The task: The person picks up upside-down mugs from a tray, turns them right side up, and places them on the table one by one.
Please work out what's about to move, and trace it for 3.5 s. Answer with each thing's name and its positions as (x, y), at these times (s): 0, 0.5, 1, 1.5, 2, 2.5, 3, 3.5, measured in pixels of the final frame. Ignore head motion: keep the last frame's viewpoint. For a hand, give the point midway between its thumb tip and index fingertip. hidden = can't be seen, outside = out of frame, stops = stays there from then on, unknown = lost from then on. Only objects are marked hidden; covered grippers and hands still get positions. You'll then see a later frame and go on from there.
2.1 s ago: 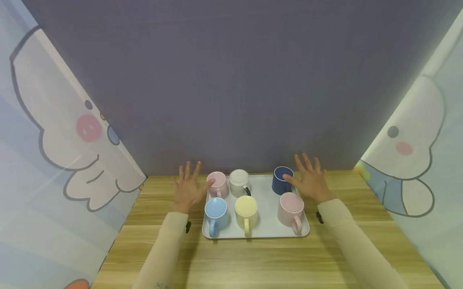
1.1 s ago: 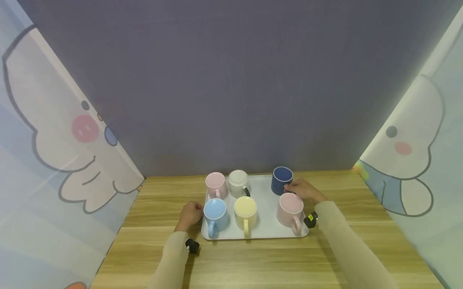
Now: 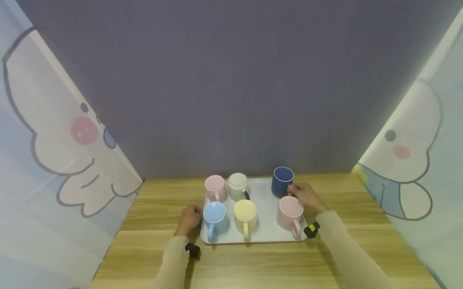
dark blue mug: (282, 181) (284, 175) (282, 173) (281, 173) (280, 172) (278, 172) stops

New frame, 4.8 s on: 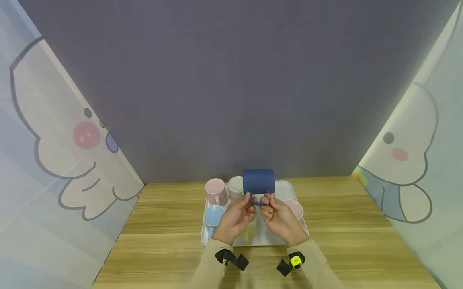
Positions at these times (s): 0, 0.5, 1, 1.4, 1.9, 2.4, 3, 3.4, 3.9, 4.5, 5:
dark blue mug: (258, 181) (258, 183) (249, 179) (224, 175) (200, 171) (192, 178) (195, 188) stops
left hand: (252, 198) (250, 199) (242, 194) (218, 189) (197, 186) (189, 191) (191, 198) (191, 198) (188, 196) (213, 203) (217, 205)
right hand: (272, 198) (270, 200) (275, 202) (305, 197) (309, 212) (306, 219) stops

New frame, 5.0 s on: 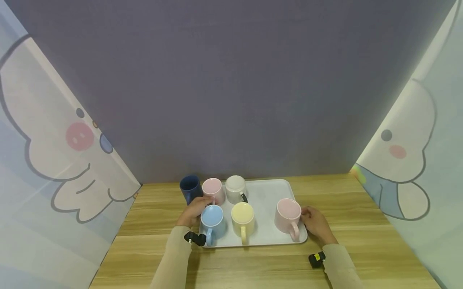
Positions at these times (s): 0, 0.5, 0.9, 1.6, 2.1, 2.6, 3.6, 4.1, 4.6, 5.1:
pink mug: (213, 190) (213, 190) (213, 189) (210, 184) (208, 178) (209, 175) (214, 179) (212, 176) stops
left hand: (214, 205) (211, 203) (207, 202) (203, 196) (202, 190) (203, 185) (204, 189) stops

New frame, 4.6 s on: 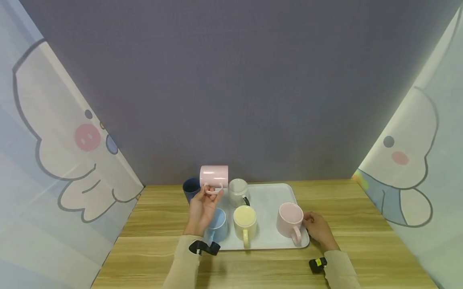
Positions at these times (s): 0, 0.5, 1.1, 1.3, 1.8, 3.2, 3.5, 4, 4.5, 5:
pink mug: (214, 177) (216, 177) (221, 177) (225, 177) (238, 179) (252, 180) (254, 178) (267, 175) (295, 175) (311, 182)
left hand: (204, 191) (205, 191) (211, 191) (216, 191) (229, 194) (244, 198) (249, 200) (228, 195) (200, 205) (199, 222)
right hand: (306, 224) (306, 224) (308, 220) (311, 207) (276, 198) (265, 197) (266, 195) (277, 197) (303, 196) (317, 198)

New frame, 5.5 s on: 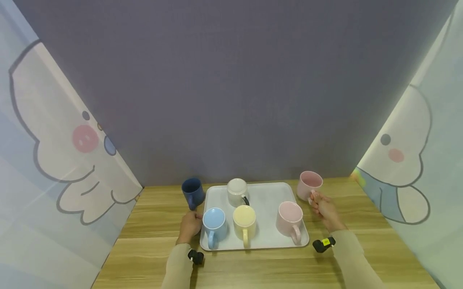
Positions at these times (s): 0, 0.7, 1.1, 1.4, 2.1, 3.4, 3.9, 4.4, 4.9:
pink mug: (289, 218) (289, 218) (289, 218) (289, 218) (289, 218) (289, 216) (286, 213) (286, 207) (285, 202)
right hand: (316, 198) (314, 200) (314, 200) (316, 203) (303, 229) (295, 233) (296, 227) (297, 220) (297, 215)

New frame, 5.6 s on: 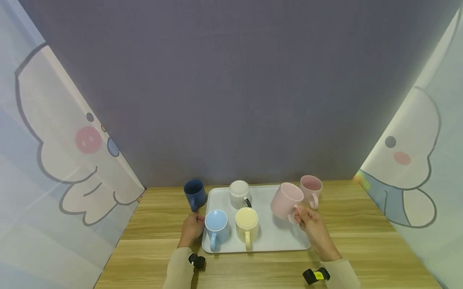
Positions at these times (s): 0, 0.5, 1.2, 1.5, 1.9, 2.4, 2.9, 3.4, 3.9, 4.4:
pink mug: (287, 201) (286, 196) (286, 192) (284, 193) (284, 192) (280, 191) (267, 194) stops
left hand: (200, 227) (201, 226) (201, 226) (201, 226) (200, 226) (217, 207) (257, 216) stops
right hand: (299, 214) (303, 212) (303, 210) (301, 210) (301, 210) (294, 210) (282, 215) (280, 215) (279, 215) (273, 220)

